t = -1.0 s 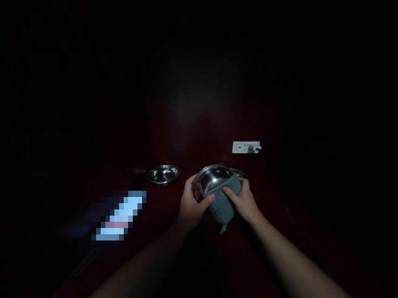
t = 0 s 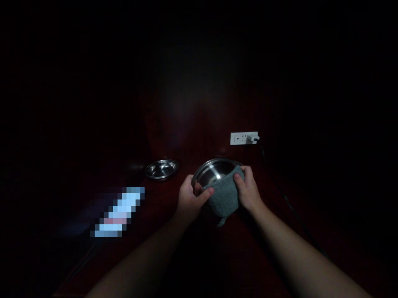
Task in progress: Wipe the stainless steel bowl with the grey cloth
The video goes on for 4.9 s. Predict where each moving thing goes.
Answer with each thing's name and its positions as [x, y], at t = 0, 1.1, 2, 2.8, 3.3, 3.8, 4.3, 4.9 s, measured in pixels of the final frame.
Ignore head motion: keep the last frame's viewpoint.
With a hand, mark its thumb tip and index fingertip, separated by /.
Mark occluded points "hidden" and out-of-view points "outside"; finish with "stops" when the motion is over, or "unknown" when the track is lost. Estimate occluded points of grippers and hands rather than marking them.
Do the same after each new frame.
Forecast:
stainless steel bowl: [215, 182] [206, 174] [210, 179] [211, 184] [205, 178] [209, 177] [218, 180] [215, 184]
grey cloth: [225, 195] [215, 180] [221, 181] [217, 183] [219, 178] [225, 181] [229, 178] [224, 181]
left hand: [212, 189]/[203, 184] [203, 180]/[198, 176] [203, 180]/[203, 178] [191, 175]/[200, 185] [181, 174]/[190, 178] unknown
right hand: [235, 173]/[238, 172] [221, 183]/[226, 166] [224, 184]/[227, 163] [220, 186]/[219, 166] [221, 183]/[225, 163] [224, 179]/[231, 164] [228, 184]/[233, 160] [222, 188]/[226, 163]

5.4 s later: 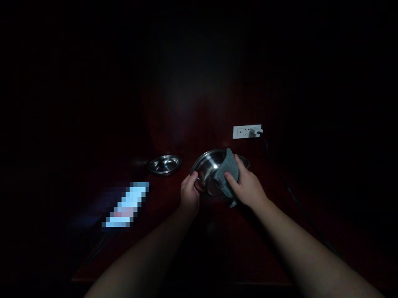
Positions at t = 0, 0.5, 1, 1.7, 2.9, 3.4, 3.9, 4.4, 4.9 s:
stainless steel bowl: [213, 174] [217, 173] [223, 178] [217, 172] [219, 173] [214, 171] [218, 171] [220, 174] [219, 174]
left hand: [197, 172]/[200, 172] [204, 173]/[210, 174] [210, 177]/[214, 178] [200, 169]/[211, 170] [203, 175]/[211, 176] [200, 172]/[210, 170] [203, 174]/[206, 173] [203, 174]/[212, 176] [203, 173]/[212, 175]

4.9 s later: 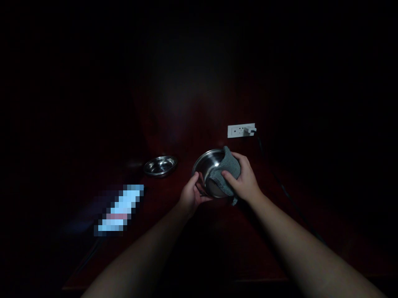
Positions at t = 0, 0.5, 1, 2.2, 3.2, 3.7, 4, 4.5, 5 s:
left hand: [198, 173]/[208, 174] [204, 176]/[211, 179] [202, 174]/[212, 177] [215, 186]/[204, 174] [214, 185]/[206, 175] [210, 178]/[212, 178] [207, 175]/[212, 177] [199, 172]/[207, 174] [195, 171]/[206, 172]
right hand: [223, 173]/[230, 154] [227, 170]/[234, 154] [222, 176]/[232, 155] [219, 177]/[233, 156] [230, 166]/[231, 155] [234, 163]/[237, 154] [232, 167]/[229, 155] [226, 168]/[229, 153] [230, 167]/[229, 155]

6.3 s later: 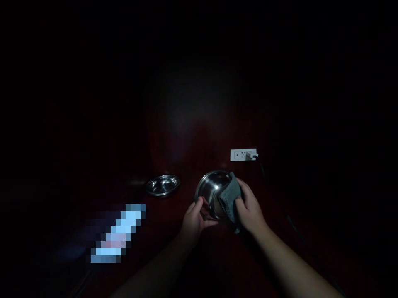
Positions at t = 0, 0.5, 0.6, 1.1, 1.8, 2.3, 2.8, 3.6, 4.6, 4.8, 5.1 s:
stainless steel bowl: [216, 195] [220, 196] [220, 197] [223, 200] [222, 199] [219, 196] [217, 194] [222, 190] [221, 189] [220, 188] [217, 193]
grey cloth: [230, 199] [234, 196] [234, 196] [228, 203] [234, 199] [235, 196] [235, 202] [234, 202] [229, 208] [230, 205] [222, 196]
left hand: [202, 197]/[207, 202] [207, 200]/[213, 206] [208, 201]/[214, 206] [213, 204]/[217, 207] [210, 202]/[215, 208] [207, 200]/[213, 205] [204, 198]/[211, 203] [206, 200]/[215, 200] [225, 225]/[228, 215] [220, 217]/[226, 215] [217, 210]/[219, 204]
right hand: [237, 196]/[234, 179] [234, 199]/[236, 178] [234, 200]/[236, 178] [228, 210]/[222, 192] [237, 198]/[232, 180] [236, 194]/[236, 177] [236, 192]/[237, 178] [234, 197]/[233, 186] [229, 198]/[224, 203] [229, 195]/[219, 200] [226, 198]/[227, 190]

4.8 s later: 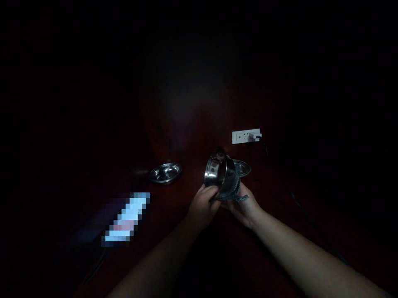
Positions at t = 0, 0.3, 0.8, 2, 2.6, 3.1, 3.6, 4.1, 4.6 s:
stainless steel bowl: [220, 171] [218, 176] [218, 182] [211, 190] [209, 187] [211, 186] [217, 188] [212, 187] [212, 187]
grey cloth: [231, 186] [223, 179] [215, 185] [228, 189] [220, 186] [215, 190] [219, 188] [227, 190] [228, 190]
left hand: [222, 198]/[227, 196] [218, 192]/[220, 186] [221, 197]/[221, 195] [188, 178]/[198, 184] [189, 179]/[202, 173] [196, 179]/[210, 177] [201, 181]/[214, 189] [194, 180]/[205, 190] [195, 180]/[208, 190]
right hand: [230, 178]/[220, 183] [227, 180]/[228, 172] [222, 192]/[214, 173] [234, 176]/[228, 168] [217, 195]/[221, 170] [212, 201]/[214, 171] [217, 193]/[219, 168] [228, 179]/[225, 170] [228, 180]/[226, 170]

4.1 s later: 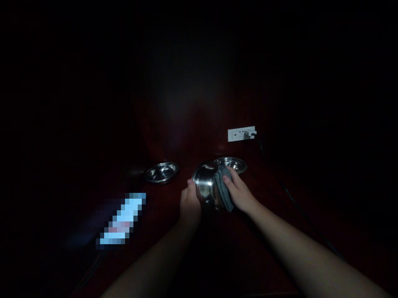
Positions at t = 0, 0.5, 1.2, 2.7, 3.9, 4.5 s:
stainless steel bowl: [209, 185] [209, 185] [210, 183] [215, 182] [218, 179] [222, 186]
grey cloth: [224, 187] [225, 188] [222, 188] [232, 186] stops
left hand: [190, 179]/[202, 188] [192, 179]/[204, 188] [201, 182]/[211, 196] [203, 193]/[220, 198] [228, 200]/[229, 206] [213, 199]/[224, 208]
right hand: [224, 176]/[222, 167] [224, 177]/[222, 168] [220, 187]/[223, 164] [230, 172]/[219, 177] [239, 172]/[223, 175] [234, 171]/[227, 172]

